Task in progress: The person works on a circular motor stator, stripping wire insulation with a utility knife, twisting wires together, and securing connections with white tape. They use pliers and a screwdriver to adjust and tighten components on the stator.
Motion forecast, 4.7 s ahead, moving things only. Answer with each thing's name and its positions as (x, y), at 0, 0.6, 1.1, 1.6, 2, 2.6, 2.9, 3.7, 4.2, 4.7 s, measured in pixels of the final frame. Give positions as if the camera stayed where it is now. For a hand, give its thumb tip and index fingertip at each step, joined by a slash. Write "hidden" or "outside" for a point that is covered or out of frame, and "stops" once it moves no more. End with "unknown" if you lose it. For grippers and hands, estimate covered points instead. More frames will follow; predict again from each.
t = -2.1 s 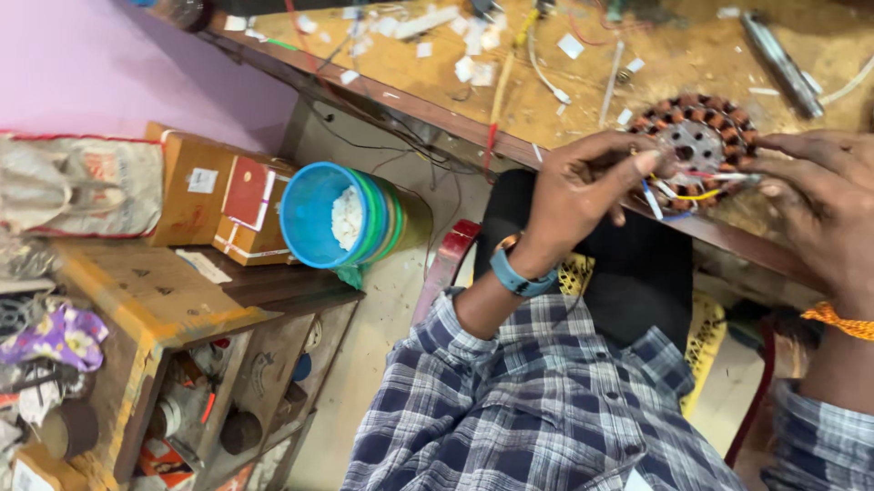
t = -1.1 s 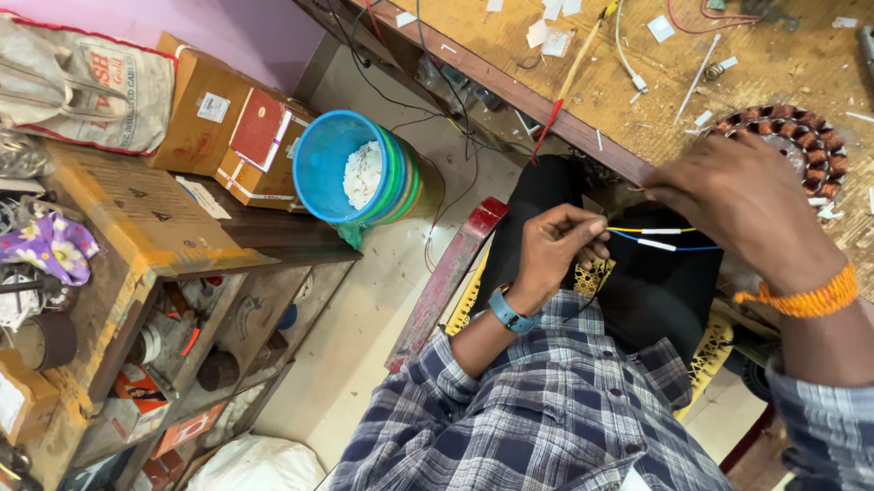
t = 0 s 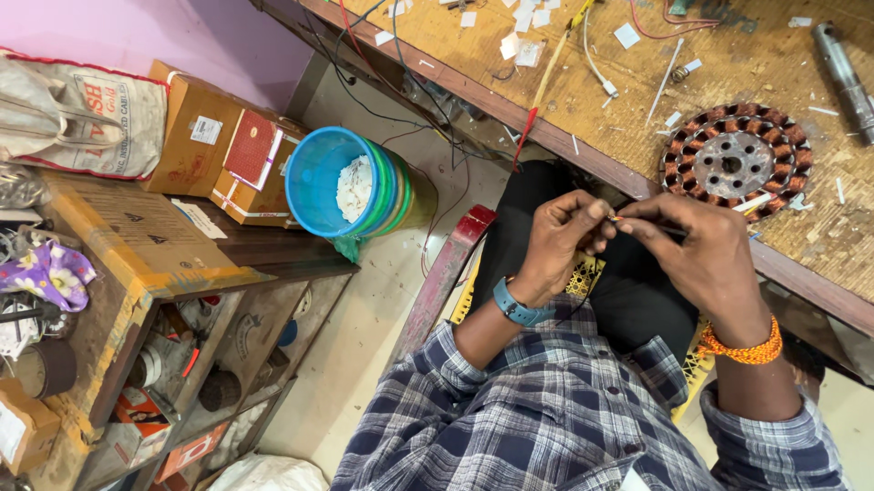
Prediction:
bunch of red, yellow and blue lead wires with white sleeves: (662, 226) (640, 233) (641, 232) (645, 236) (635, 232) (635, 238) (637, 220) (652, 228) (644, 217) (631, 217)
left hand: (598, 205)/(606, 214) (619, 238)/(624, 223) (627, 240)/(622, 228) (621, 229)/(618, 214) (616, 225)/(611, 214) (623, 234)/(616, 224) (620, 217)/(614, 207) (626, 233)/(641, 218) (634, 239)/(629, 207) (621, 217)/(616, 222)
right hand: (630, 227)/(632, 214) (650, 230)/(643, 228) (652, 236)/(652, 217) (651, 229)/(644, 215) (646, 231)/(647, 221) (640, 244)/(640, 226) (645, 229)/(646, 210) (663, 234)/(657, 224) (656, 221)/(657, 208) (646, 215)/(645, 214)

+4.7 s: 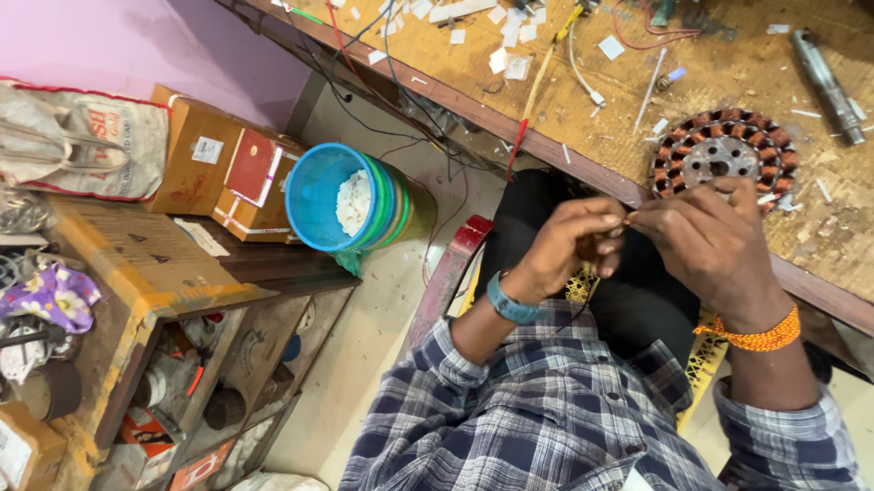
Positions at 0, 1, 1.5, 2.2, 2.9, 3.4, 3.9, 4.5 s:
bunch of red, yellow and blue lead wires with white sleeves: (631, 221) (678, 206) (740, 209) (725, 220) (720, 229) (716, 235) (727, 224) (733, 230)
left hand: (620, 222)/(616, 227) (565, 167)/(570, 180) (734, 214)/(724, 198) (702, 226)/(712, 201) (790, 251)/(809, 222) (713, 225)/(719, 197) (724, 222)/(739, 175) (731, 214)/(735, 196)
right hand: (646, 219)/(645, 218) (722, 188)/(734, 192) (769, 214)/(787, 198) (762, 212)/(772, 198) (738, 224)/(743, 208) (738, 225)/(744, 215) (764, 212)/(770, 208) (758, 222)/(763, 205)

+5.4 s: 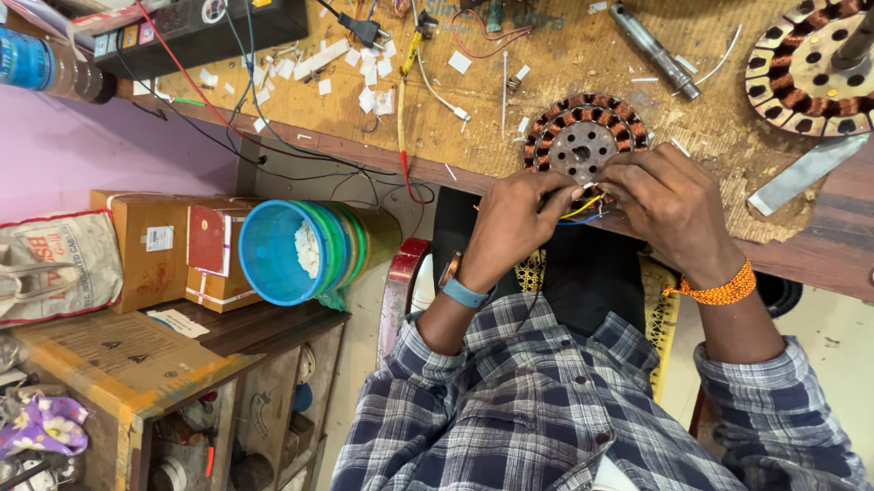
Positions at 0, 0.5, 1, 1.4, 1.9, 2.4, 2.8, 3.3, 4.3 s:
bunch of red, yellow and blue lead wires with white sleeves: (582, 207) (587, 204) (587, 206) (586, 209) (581, 211) (572, 204) (551, 211) (529, 212) (572, 203)
left hand: (577, 192)/(572, 185) (579, 193)/(575, 181) (575, 202)/(571, 182) (574, 195)/(570, 182) (567, 195)/(564, 180) (568, 186)/(542, 170) (505, 212)/(479, 169) (484, 222)/(479, 211) (528, 190)/(520, 174)
right hand: (604, 187)/(609, 174) (606, 186)/(609, 173) (608, 189)/(612, 174) (607, 190)/(612, 177) (611, 186)/(614, 174) (625, 173)/(627, 173) (635, 174)/(636, 175) (589, 230)/(583, 222) (640, 192)/(639, 178)

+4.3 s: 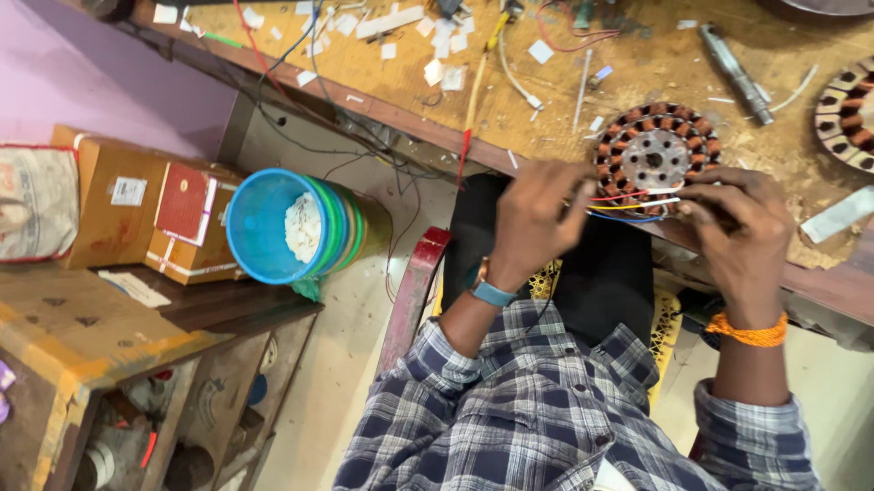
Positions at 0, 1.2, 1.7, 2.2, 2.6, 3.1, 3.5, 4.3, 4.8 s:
bunch of red, yellow and blue lead wires with white sleeves: (625, 207) (650, 205) (650, 211) (648, 209) (635, 208) (645, 204) (644, 206) (637, 208) (608, 206)
left hand: (589, 186)/(586, 169) (638, 214)/(636, 197) (649, 202)/(645, 186) (652, 203)/(645, 185) (623, 209)/(618, 193) (635, 211)/(636, 190) (632, 203)/(638, 189) (635, 204)/(642, 170) (560, 229)/(543, 187)
right hand: (687, 207)/(691, 193) (672, 201)/(680, 191) (661, 202)/(672, 191) (661, 199)/(668, 187) (661, 195)/(671, 187) (664, 200)/(674, 187) (672, 203)/(678, 188) (662, 226)/(670, 205) (668, 228)/(680, 221)

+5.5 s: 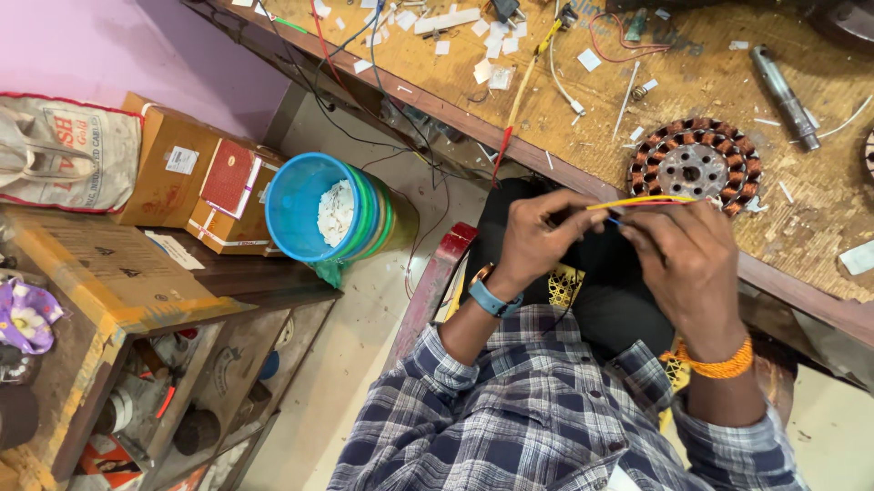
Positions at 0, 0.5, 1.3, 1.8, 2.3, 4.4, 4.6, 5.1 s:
left hand: (592, 211)/(597, 202) (605, 181)/(601, 163) (678, 228)/(681, 209) (673, 236)/(677, 202) (664, 245)/(666, 223) (599, 305)/(604, 295) (584, 249)/(584, 236) (622, 65)/(601, 61)
right hand: (632, 231)/(640, 223) (700, 236)/(706, 222) (688, 228)/(698, 224) (692, 229)/(700, 224) (684, 233)/(696, 221) (780, 369)/(797, 345) (750, 369)/(762, 338) (779, 361)/(802, 336)

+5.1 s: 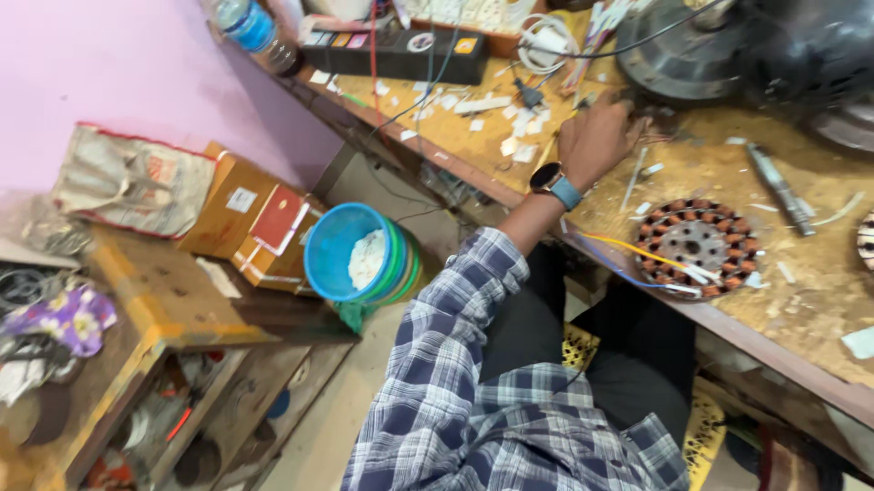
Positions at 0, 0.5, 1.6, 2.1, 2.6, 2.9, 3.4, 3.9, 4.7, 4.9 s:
bunch of red, yellow and blue lead wires with white sleeves: (639, 262) (639, 262) (639, 262) (639, 262) (639, 262) (639, 262) (679, 264) (691, 269) (687, 284) (694, 285)
small grey-green piece: hidden hidden (722, 327) (813, 333) (791, 316) (830, 267) hidden hidden hidden hidden
left hand: (645, 123)/(627, 119) (658, 111)/(655, 93) (718, 316)/(717, 300) (739, 359)/(741, 331) (738, 335)/(733, 323) (692, 283)/(692, 259) (669, 264)/(674, 226) (696, 269)/(697, 242) (708, 283)/(706, 259) (711, 281)/(708, 258)
right hand: (812, 431)/(838, 407) (818, 410)/(836, 387) (716, 353)/(731, 322) (773, 345)/(776, 338) (750, 339)/(761, 333) (810, 285)/(802, 278) (733, 248)/(738, 218) (719, 252)/(724, 219) (727, 276)/(734, 270) (728, 276)/(734, 271)

